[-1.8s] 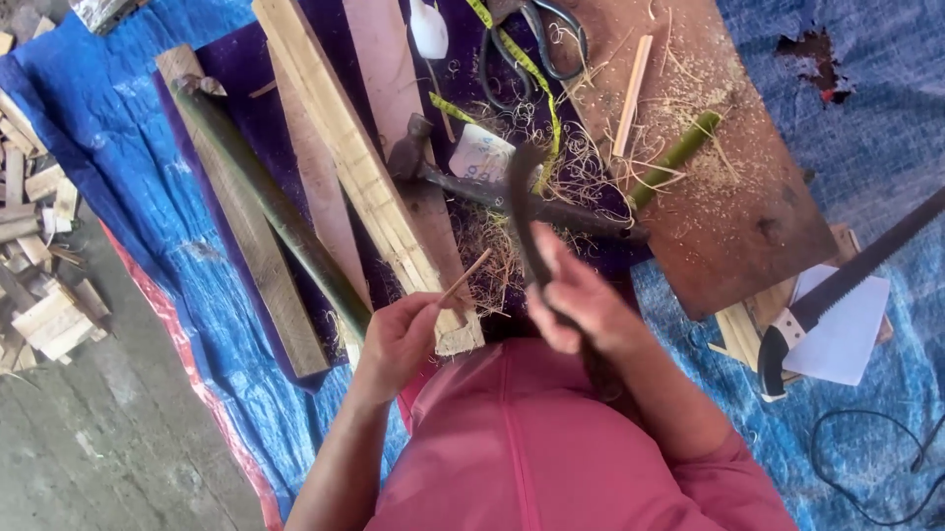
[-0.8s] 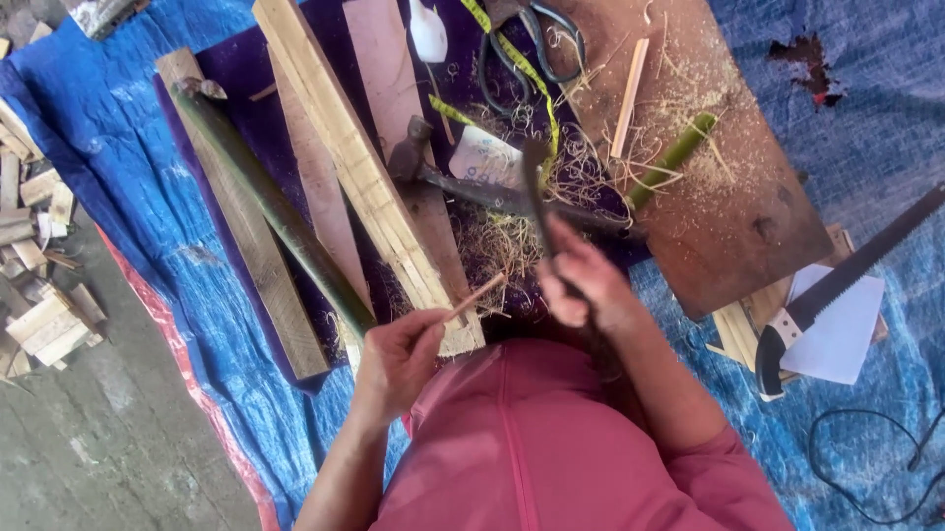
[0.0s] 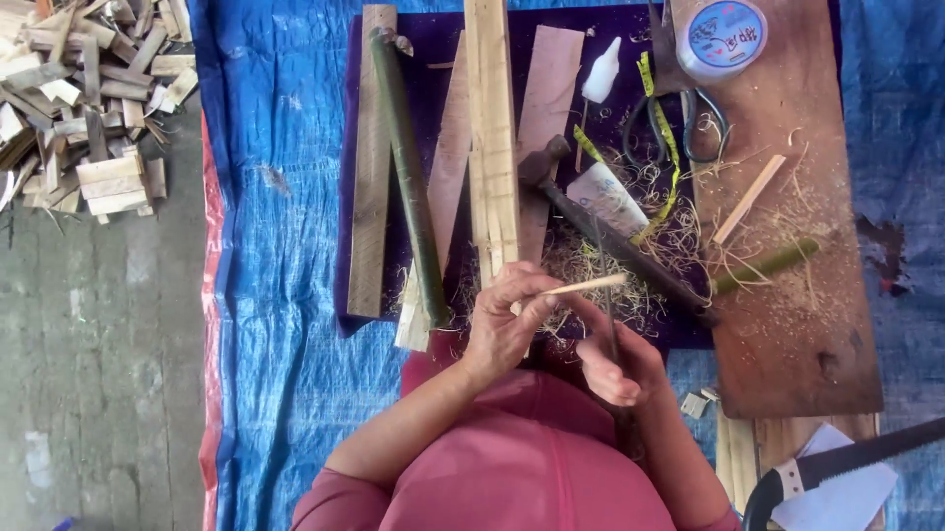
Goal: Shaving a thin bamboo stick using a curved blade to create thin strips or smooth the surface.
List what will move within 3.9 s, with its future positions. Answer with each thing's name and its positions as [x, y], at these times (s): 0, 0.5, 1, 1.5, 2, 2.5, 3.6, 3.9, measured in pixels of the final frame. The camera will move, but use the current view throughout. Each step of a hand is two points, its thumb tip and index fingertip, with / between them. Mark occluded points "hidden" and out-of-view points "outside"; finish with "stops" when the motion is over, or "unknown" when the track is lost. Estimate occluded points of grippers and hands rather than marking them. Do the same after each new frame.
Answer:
curved dark billhook knife: [611, 324] [649, 346] [621, 326] [611, 325] [555, 328] [602, 323] [579, 323] [547, 319]
thin whittled bamboo stick: [576, 288] [610, 283] [576, 303] [571, 307] [563, 301] [555, 301] [552, 296] [584, 296]
left hand: [560, 298]/[567, 288] [587, 303]/[590, 291] [562, 273]/[551, 271] [547, 296]/[573, 309] [555, 303]/[551, 326] [521, 313]/[537, 323] [538, 311]/[548, 309] [549, 304]/[544, 335]
right hand: [621, 329]/[558, 295] [663, 339]/[600, 292] [629, 337]/[600, 325] [620, 340]/[598, 277] [564, 345]/[551, 284] [605, 330]/[604, 284] [592, 335]/[582, 275] [559, 346]/[544, 289]

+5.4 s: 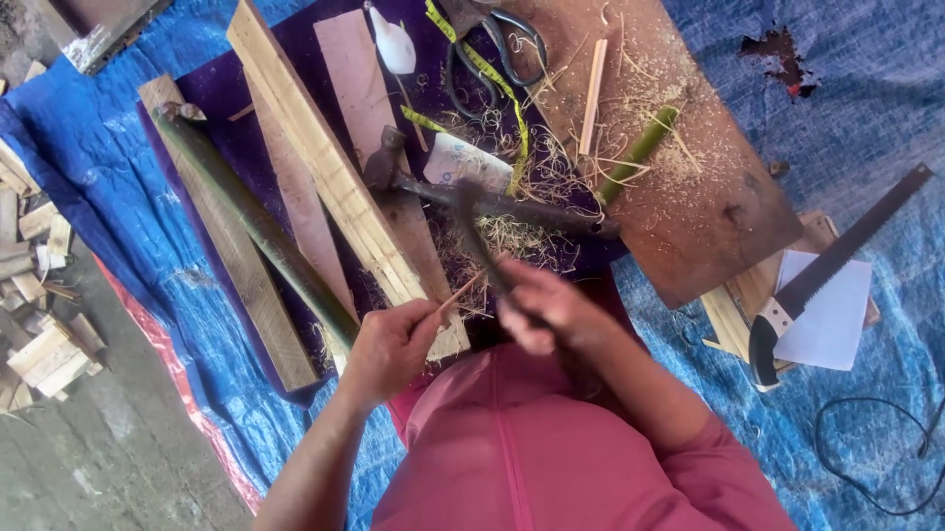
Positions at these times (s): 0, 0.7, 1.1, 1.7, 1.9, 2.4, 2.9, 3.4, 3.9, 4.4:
curved dark billhook knife: [499, 286] [499, 292] [511, 284] [548, 272] [491, 305] [514, 290] [532, 284] [491, 308] [461, 312] [450, 323]
thin whittled bamboo stick: [461, 292] [462, 297] [464, 297] [465, 295] [460, 295] [467, 288] [464, 283] [494, 276] [462, 267] [463, 279]
left hand: [445, 313]/[449, 337] [442, 315]/[449, 340] [441, 317]/[448, 338] [435, 326]/[444, 346] [460, 305]/[467, 316] [452, 310]/[464, 300] [433, 314]/[445, 314] [460, 303]/[477, 303] [433, 306]/[457, 313] [431, 320]/[453, 335]
right hand: [519, 293]/[500, 251] [513, 298]/[489, 255] [521, 288]/[497, 249] [552, 267]/[529, 222] [505, 318]/[471, 258] [520, 294]/[495, 259] [544, 291]/[520, 239] [506, 320]/[471, 281] [482, 329]/[462, 257] [467, 342]/[436, 279]

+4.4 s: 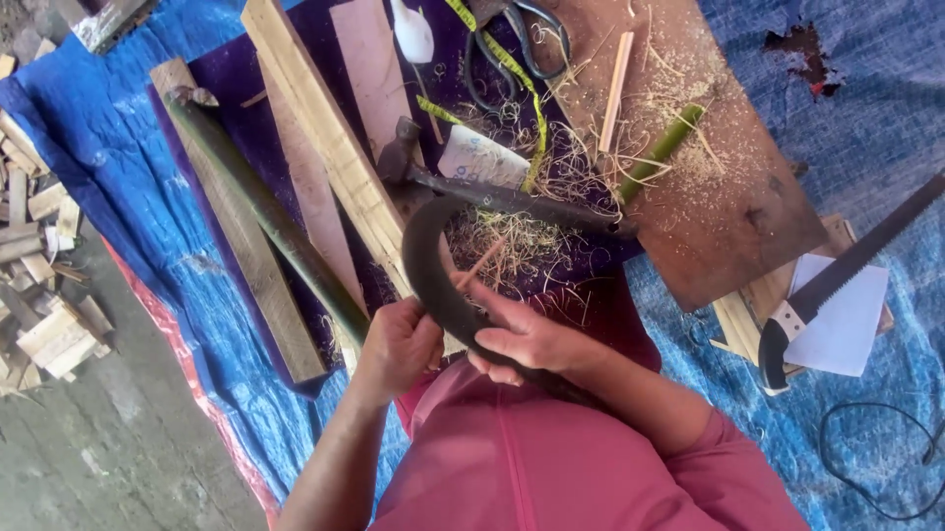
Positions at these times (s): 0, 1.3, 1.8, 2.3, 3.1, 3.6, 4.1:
curved dark billhook knife: [458, 316] [497, 286] [465, 309] [499, 290] [527, 271] [459, 319] [464, 313]
thin whittled bamboo stick: [471, 271] [450, 285] [466, 262] [454, 279] [469, 286] [462, 270] [478, 276]
left hand: [438, 313]/[460, 328] [428, 310]/[448, 304] [429, 304]/[452, 299] [434, 304]/[455, 311] [430, 323]/[448, 342] [431, 294]/[450, 308] [442, 321]/[462, 333]
right hand: [475, 336]/[443, 271] [505, 301]/[479, 241] [482, 334]/[451, 258] [513, 302]/[486, 242] [530, 283]/[508, 221] [479, 342]/[458, 285] [483, 340]/[456, 268]

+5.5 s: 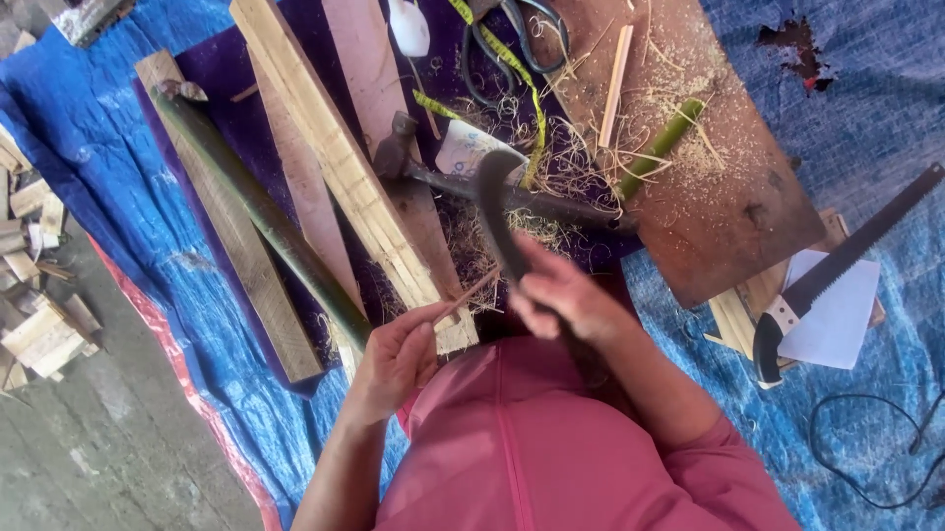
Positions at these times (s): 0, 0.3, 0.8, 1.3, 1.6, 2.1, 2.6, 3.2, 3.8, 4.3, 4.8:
curved dark billhook knife: [518, 274] [479, 311] [491, 293] [460, 322] [552, 268] [585, 273] [506, 318] [657, 254] [642, 265] [578, 309] [557, 250]
thin whittled bamboo stick: [467, 295] [483, 269] [450, 305] [482, 288] [461, 282] [464, 296] hidden hidden hidden [494, 272] [524, 228]
left hand: [422, 330]/[450, 310] [437, 314]/[469, 303] [427, 321]/[455, 308] [445, 314]/[459, 337] [421, 312]/[449, 320] [424, 329]/[444, 346] [470, 280]/[463, 253] [532, 343]/[548, 334] [513, 306]/[510, 302] [490, 301]/[511, 291] [481, 279]/[473, 209]
right hand: [524, 281]/[502, 226] [491, 336]/[467, 259] [504, 309]/[475, 267] [476, 346]/[446, 282] [554, 279]/[547, 212] [587, 258]/[564, 207] [521, 339]/[472, 316] [672, 266]/[621, 226] [654, 297]/[597, 254] [580, 285]/[525, 240] [571, 248]/[541, 192]

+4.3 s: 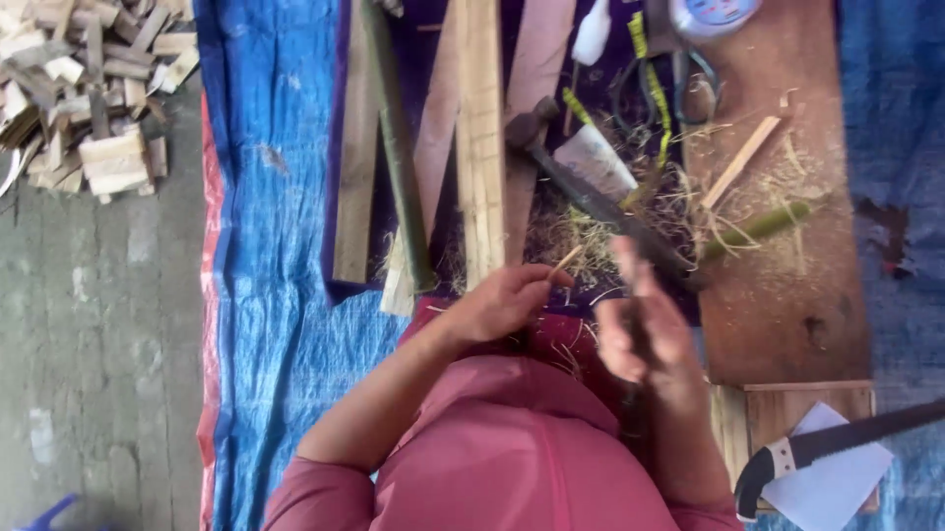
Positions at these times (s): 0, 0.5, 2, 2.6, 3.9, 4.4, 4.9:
curved dark billhook knife: [636, 317] [635, 265] [589, 251] [606, 257] [554, 257] [569, 256] [556, 257]
thin whittled bamboo stick: [563, 264] [614, 233] [558, 213] [558, 245] [575, 239] [589, 234] [585, 231]
left hand: [548, 286]/[567, 289] [551, 262]/[574, 201] [525, 216]/[506, 251] [531, 247]/[507, 284] [534, 249]/[533, 275] [536, 245]/[553, 253] [529, 251]/[530, 280]
right hand: [650, 295]/[616, 239] [648, 268]/[645, 209] [599, 261]/[614, 191] [608, 270]/[608, 219] [563, 280]/[556, 218] [578, 278]/[570, 228] [562, 277]/[556, 216]

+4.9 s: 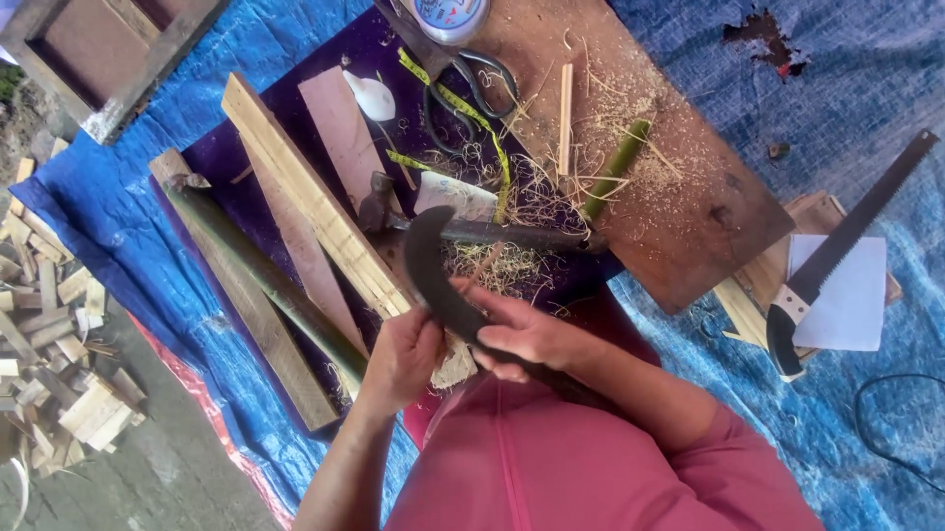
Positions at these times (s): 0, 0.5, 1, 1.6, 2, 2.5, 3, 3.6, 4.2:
curved dark billhook knife: [462, 319] [456, 322] [452, 328] [458, 324] [466, 319] [476, 323] [486, 308] [522, 283] [547, 276]
thin whittled bamboo stick: [475, 274] [465, 281] [463, 284] [466, 283] [472, 281] [473, 284] [457, 313] [472, 310] [462, 304]
left hand: [440, 323]/[456, 347] [433, 322]/[451, 348] [437, 318]/[472, 332] [438, 324]/[456, 340] [442, 312]/[458, 330] [438, 322]/[465, 302] [437, 335]/[461, 318] [435, 345]/[464, 328] [429, 340]/[453, 322]
right hand: [477, 334]/[441, 282] [473, 340]/[440, 281] [471, 350]/[441, 290] [472, 340]/[437, 296] [481, 340]/[458, 274] [491, 343]/[464, 273] [503, 318]/[476, 276] [530, 289]/[510, 240] [550, 282]/[530, 228]

